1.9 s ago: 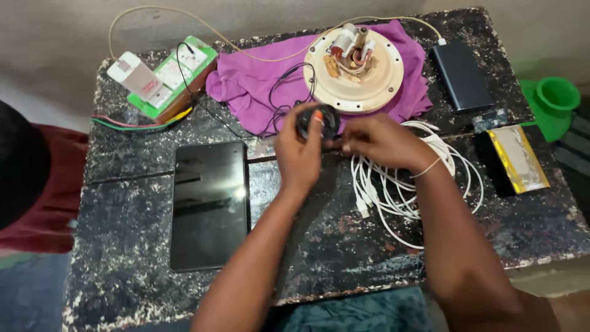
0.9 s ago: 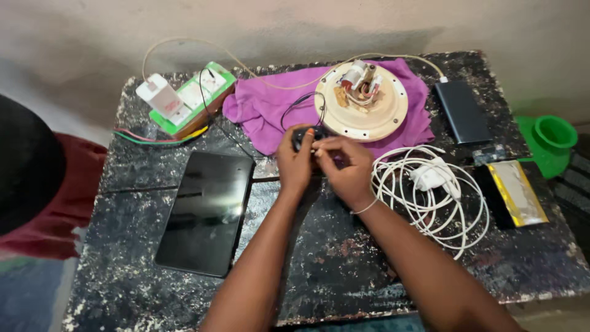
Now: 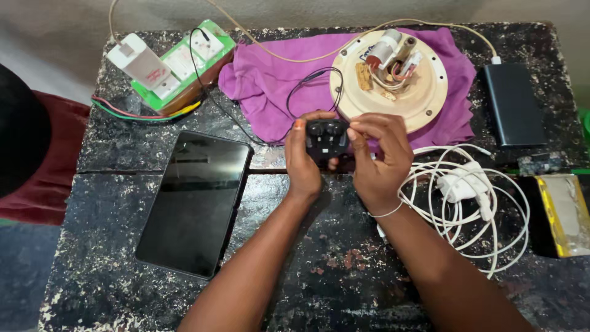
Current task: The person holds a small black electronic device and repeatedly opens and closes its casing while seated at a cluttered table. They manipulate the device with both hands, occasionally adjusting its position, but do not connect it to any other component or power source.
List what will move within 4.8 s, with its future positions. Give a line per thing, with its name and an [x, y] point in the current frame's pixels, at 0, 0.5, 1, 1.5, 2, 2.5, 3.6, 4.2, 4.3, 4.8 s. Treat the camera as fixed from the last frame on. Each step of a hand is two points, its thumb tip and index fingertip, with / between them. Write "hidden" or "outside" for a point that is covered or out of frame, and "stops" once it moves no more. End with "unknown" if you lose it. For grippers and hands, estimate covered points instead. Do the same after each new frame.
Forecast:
small black earbud case: [326, 139] [336, 126] [332, 126] [342, 125] [338, 125] [334, 126] stops
left hand: [295, 123]/[327, 118] [307, 119]/[332, 101] [315, 139]/[327, 93] [328, 145]/[340, 96] [326, 140]/[333, 97] [323, 139]/[329, 98] [321, 140]/[328, 100] stops
right hand: [349, 129]/[353, 125] [358, 130]/[362, 125] [360, 129]/[365, 118] [350, 126]/[353, 120] [349, 129]/[352, 118] [342, 132]/[342, 117] [349, 138]/[342, 128] [341, 132]/[344, 125] [341, 132]/[342, 121] [341, 132]/[346, 127]

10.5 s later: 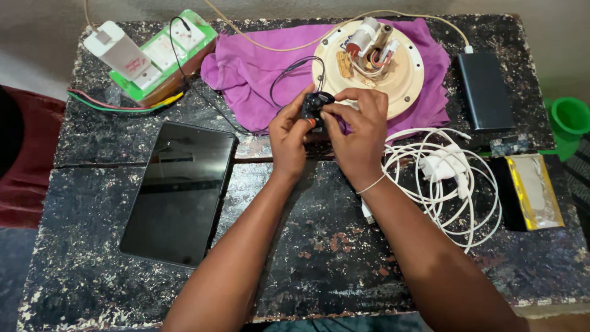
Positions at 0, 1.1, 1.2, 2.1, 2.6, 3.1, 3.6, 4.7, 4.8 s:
left hand: [308, 123]/[310, 86] [310, 122]/[311, 87] [310, 123]/[312, 87] [309, 122]/[314, 88] [308, 122]/[314, 88] [307, 121]/[314, 87] [310, 119]/[316, 88] [331, 127]/[308, 73] [337, 132]/[318, 77]
right hand: [324, 116]/[327, 109] [327, 115]/[326, 106] [328, 115]/[327, 106] [333, 115]/[333, 105] [329, 120]/[324, 112] [327, 118]/[327, 107] [329, 116]/[328, 107] [336, 105]/[339, 99] [336, 105]/[340, 99]

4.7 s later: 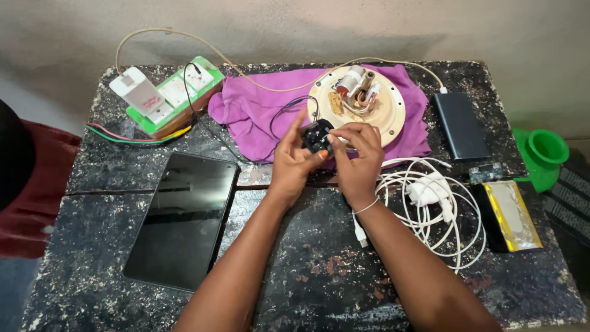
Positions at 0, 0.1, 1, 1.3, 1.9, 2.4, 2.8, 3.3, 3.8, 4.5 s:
left hand: [325, 156]/[305, 109] [331, 160]/[314, 113] [336, 159]/[323, 120] [336, 159]/[321, 121] [329, 155]/[317, 118] [323, 160]/[324, 122] stops

